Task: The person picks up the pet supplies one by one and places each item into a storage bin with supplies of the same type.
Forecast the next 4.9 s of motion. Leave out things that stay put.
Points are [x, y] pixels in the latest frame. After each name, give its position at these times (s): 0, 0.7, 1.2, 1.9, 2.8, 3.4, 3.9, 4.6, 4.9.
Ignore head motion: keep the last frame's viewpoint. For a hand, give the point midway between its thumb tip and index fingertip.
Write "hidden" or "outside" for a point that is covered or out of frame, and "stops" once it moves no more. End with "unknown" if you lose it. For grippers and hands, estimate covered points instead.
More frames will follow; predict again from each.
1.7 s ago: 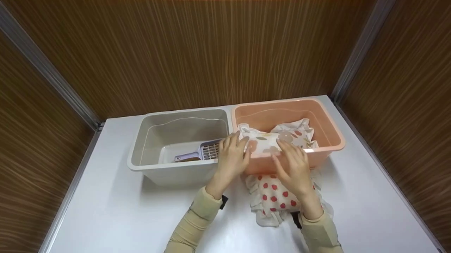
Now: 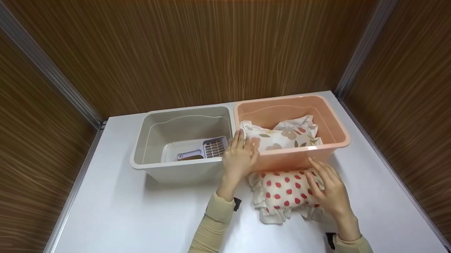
strawberry-print ruffled pillow: [288, 190] [288, 190] [288, 190] [288, 190] [289, 189] [290, 190] [292, 190] [299, 188] [303, 186]
right hand: [312, 165] [320, 174] [321, 179] [316, 180] [307, 179] [307, 181] [310, 181] [319, 179] [323, 178]

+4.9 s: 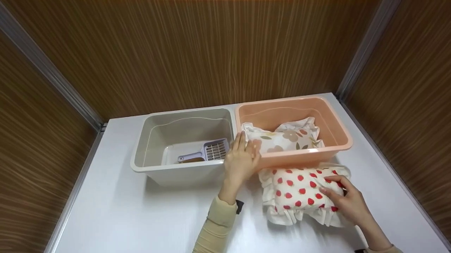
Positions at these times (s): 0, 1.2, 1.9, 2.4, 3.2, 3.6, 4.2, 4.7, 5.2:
strawberry-print ruffled pillow: [306, 189] [319, 186] [327, 182] [331, 177] [332, 166] stops
left hand: [257, 144] [258, 143] [257, 143] [257, 143] [257, 143] [258, 148] [259, 156] [260, 160] [263, 165]
right hand: [326, 181] [343, 177] [354, 172] [359, 167] [362, 158] [361, 157] [359, 156] stops

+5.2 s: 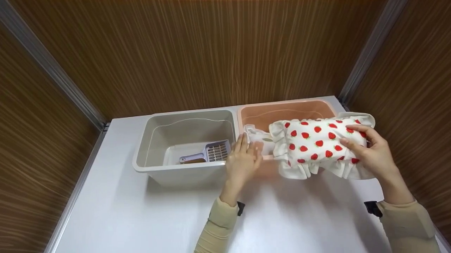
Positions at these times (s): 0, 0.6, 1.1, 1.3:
left hand: [259, 144] [259, 150] [261, 154] [262, 154]

